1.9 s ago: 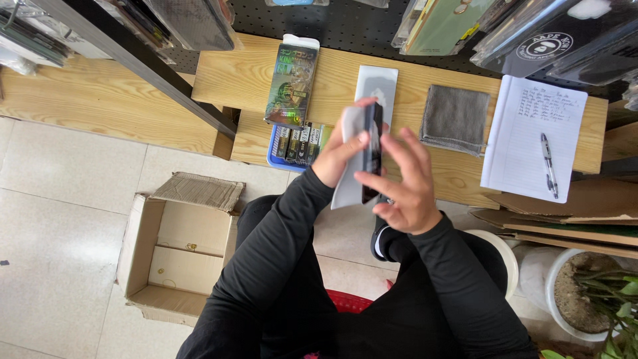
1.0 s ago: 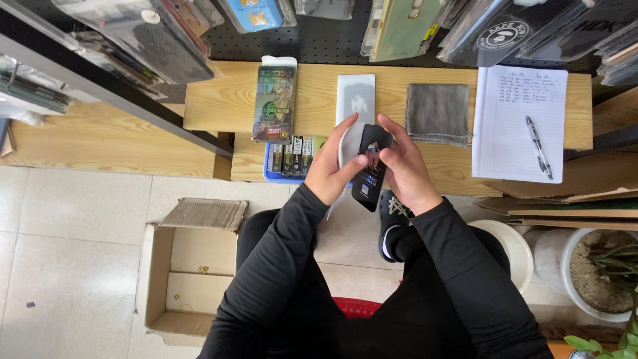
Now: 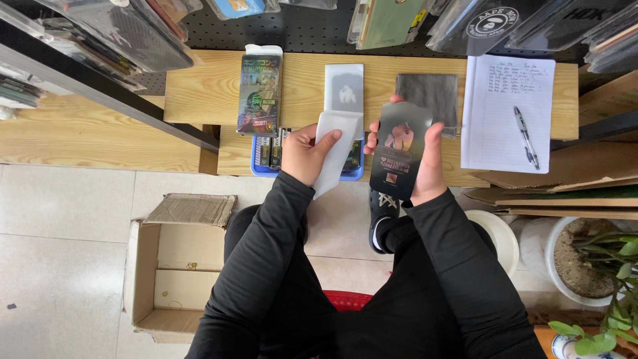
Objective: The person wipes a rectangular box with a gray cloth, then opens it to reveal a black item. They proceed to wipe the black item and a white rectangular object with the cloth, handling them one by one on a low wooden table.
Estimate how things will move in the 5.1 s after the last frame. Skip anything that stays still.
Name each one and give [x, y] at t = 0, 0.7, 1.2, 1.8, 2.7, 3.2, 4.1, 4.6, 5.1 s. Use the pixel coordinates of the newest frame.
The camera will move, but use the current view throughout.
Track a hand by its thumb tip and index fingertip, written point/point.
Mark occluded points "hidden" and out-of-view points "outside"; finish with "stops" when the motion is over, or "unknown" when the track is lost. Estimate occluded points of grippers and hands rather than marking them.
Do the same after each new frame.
black screen protector with gorilla print: [400, 151] [393, 152] [422, 125] [382, 129] [360, 174] [330, 156] [360, 176] [347, 169] [308, 142]
translucent white sleeve: [335, 152] [336, 150] [343, 135] [365, 147] [360, 173] [330, 155] [360, 175] [347, 168] [307, 141]
left hand: [339, 131]/[335, 139] [338, 128]/[333, 140] [343, 134]/[340, 136] [365, 151]/[361, 145] [373, 154]/[368, 148] [305, 108]/[314, 123] [369, 142]/[359, 148] [338, 120]/[343, 137] [257, 93]/[277, 95]
right hand: [444, 125]/[391, 100] [436, 119]/[385, 99] [472, 108]/[460, 76] [408, 123]/[414, 89] [380, 144]/[376, 143] [326, 198]/[327, 205] [373, 131]/[373, 152] [362, 137]/[361, 154] [334, 174]/[336, 192]

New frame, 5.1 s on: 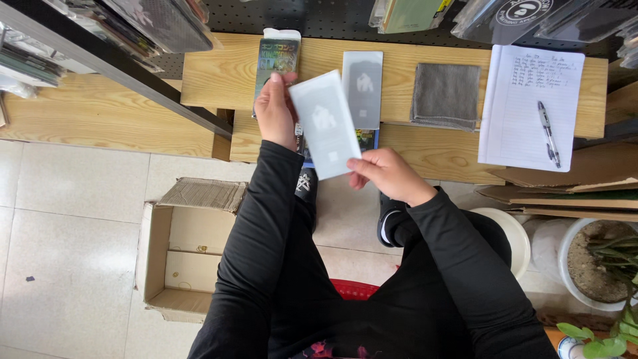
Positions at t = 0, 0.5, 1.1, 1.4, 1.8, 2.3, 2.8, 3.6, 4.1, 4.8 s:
black screen protector with gorilla print: [326, 126] [280, 82] [275, 76] stops
translucent white sleeve: [326, 125] [280, 81] [275, 76] stops
black screen protector with gorilla print: [363, 91] [363, 91] [363, 91] [363, 91] [364, 90] [364, 104] [356, 144] [360, 123] [436, 152] [410, 153]
translucent white sleeve: [363, 90] [363, 90] [363, 90] [363, 90] [363, 89] [364, 102] [356, 143] [358, 149] [412, 202] [396, 201]
left hand: [275, 76]/[295, 79] [269, 101]/[270, 76] [294, 104]/[273, 80] [295, 104]/[271, 76] [356, 125]/[339, 100] [336, 118]/[326, 114] [339, 118]/[378, 116] [331, 121]/[385, 138] [388, 175]/[424, 197] [366, 152]/[422, 172]
right hand: [348, 161]/[350, 180] [358, 147]/[358, 159] [356, 155]/[356, 155] [364, 139]/[372, 142] [360, 119]/[380, 127] [379, 128]/[378, 140] [360, 173]/[360, 181] [359, 181]/[359, 178] [471, 137]/[416, 103] [456, 113]/[418, 95]

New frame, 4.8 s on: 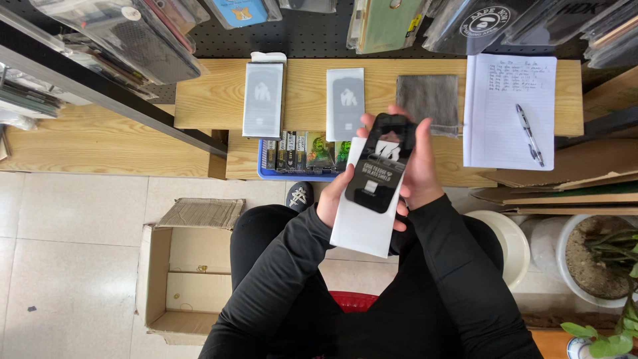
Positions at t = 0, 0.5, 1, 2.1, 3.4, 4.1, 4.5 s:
black screen protector with gorilla print: [381, 163] [356, 179] [348, 173] [354, 182] [353, 180] [345, 170] [338, 162]
translucent white sleeve: [366, 207] [349, 186] [340, 179] [344, 184] [343, 180] [338, 174] [331, 167]
left hand: [350, 164]/[405, 179] [334, 150]/[386, 172] [331, 151]/[364, 147] [341, 158]/[373, 160] [347, 159]/[374, 163] [330, 154]/[358, 149] [316, 140]/[350, 136]
right hand: [432, 122]/[396, 107] [395, 138]/[377, 119] [371, 184]/[354, 136] [377, 174]/[368, 126] [362, 177]/[366, 124] [367, 167]/[374, 117] [370, 168]/[360, 125]

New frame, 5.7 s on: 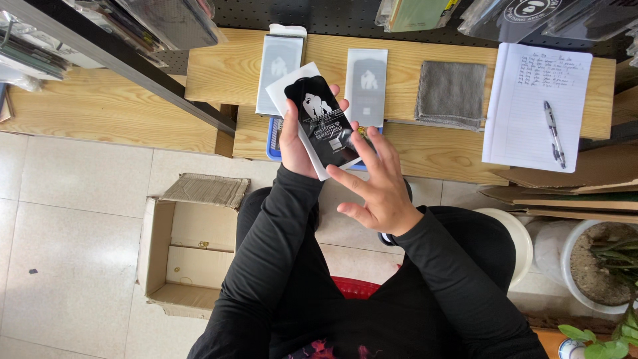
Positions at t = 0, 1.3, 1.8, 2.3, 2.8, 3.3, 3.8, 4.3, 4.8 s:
black screen protector with gorilla print: [324, 123] [358, 150] [373, 160] [382, 156] [424, 152] [420, 149] [414, 148] [410, 148] [407, 147]
translucent white sleeve: [313, 124] [342, 141] [367, 148] [361, 136] [353, 134] [360, 140] stops
left hand: [292, 103]/[333, 88] [354, 130]/[363, 104] [397, 170]/[383, 103] [377, 139]/[371, 100] [349, 119]/[357, 130] [358, 130]/[356, 140] [366, 131]/[359, 143] stops
right hand: [339, 209]/[326, 168] [363, 195]/[345, 160] [384, 159]/[397, 112] [404, 132]/[393, 111] [472, 133]/[412, 106] [467, 126]/[393, 132] [457, 125]/[390, 133] [449, 126]/[391, 130] [439, 120]/[393, 122]

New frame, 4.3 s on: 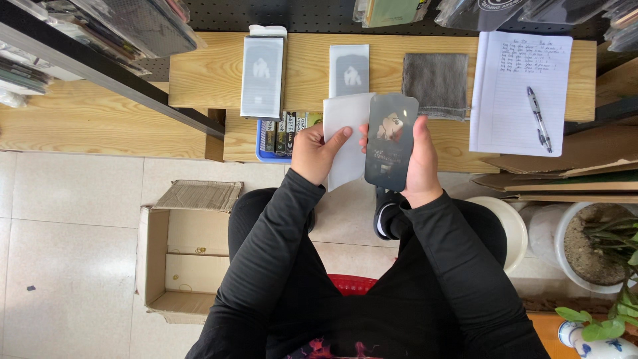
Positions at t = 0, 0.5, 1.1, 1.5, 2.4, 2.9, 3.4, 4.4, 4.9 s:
black screen protector with gorilla print: [391, 143] [388, 142] [387, 142] [388, 145] [435, 111] [382, 128] [364, 154] [331, 145] [363, 146]
translucent white sleeve: [345, 140] [345, 140] [345, 140] [345, 140] [354, 131] [370, 135] [364, 154] [331, 144] [363, 145]
left hand: [347, 129]/[343, 142] [350, 129]/[344, 142] [349, 130]/[343, 139] [351, 128]/[345, 136] [343, 135]/[346, 127] [363, 142]/[365, 136] [374, 144]/[366, 140] [311, 106]/[314, 113] [364, 133]/[362, 132]
right hand: [427, 117]/[372, 125] [416, 112]/[373, 118] [414, 122]/[378, 114] [423, 129]/[379, 113] [486, 101]/[479, 77] [398, 124]/[425, 90] [387, 133]/[387, 118] [332, 195]/[338, 206] [374, 135]/[362, 159]

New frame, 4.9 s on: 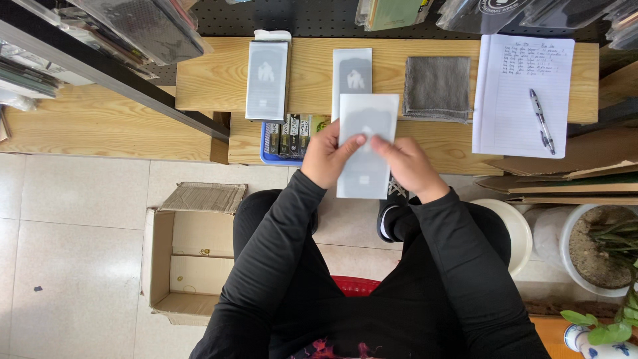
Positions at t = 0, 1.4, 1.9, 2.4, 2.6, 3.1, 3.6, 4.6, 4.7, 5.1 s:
black screen protector with gorilla print: [366, 147] [320, 136] [345, 109] [344, 107] [341, 107] [327, 135] [368, 124] [265, 81] stops
translucent white sleeve: [366, 146] [320, 135] [345, 107] [344, 106] [341, 105] [327, 134] [368, 124] [265, 81] stops
left hand: [367, 133]/[365, 133] [278, 94]/[296, 107] [345, 119]/[341, 118] [348, 122]/[340, 117] [343, 119]/[336, 115] [290, 98]/[298, 105] [367, 139]/[362, 132] [272, 98]/[259, 80] [277, 97]/[263, 80] [286, 100]/[258, 77]
right hand: [377, 136]/[365, 159] [342, 166]/[340, 183] [359, 142]/[357, 158] [353, 148]/[359, 170] [353, 147]/[359, 169] [349, 177]/[354, 193] [368, 133]/[364, 145] [379, 124]/[372, 139] [377, 126]/[371, 140] [366, 138]/[364, 150]

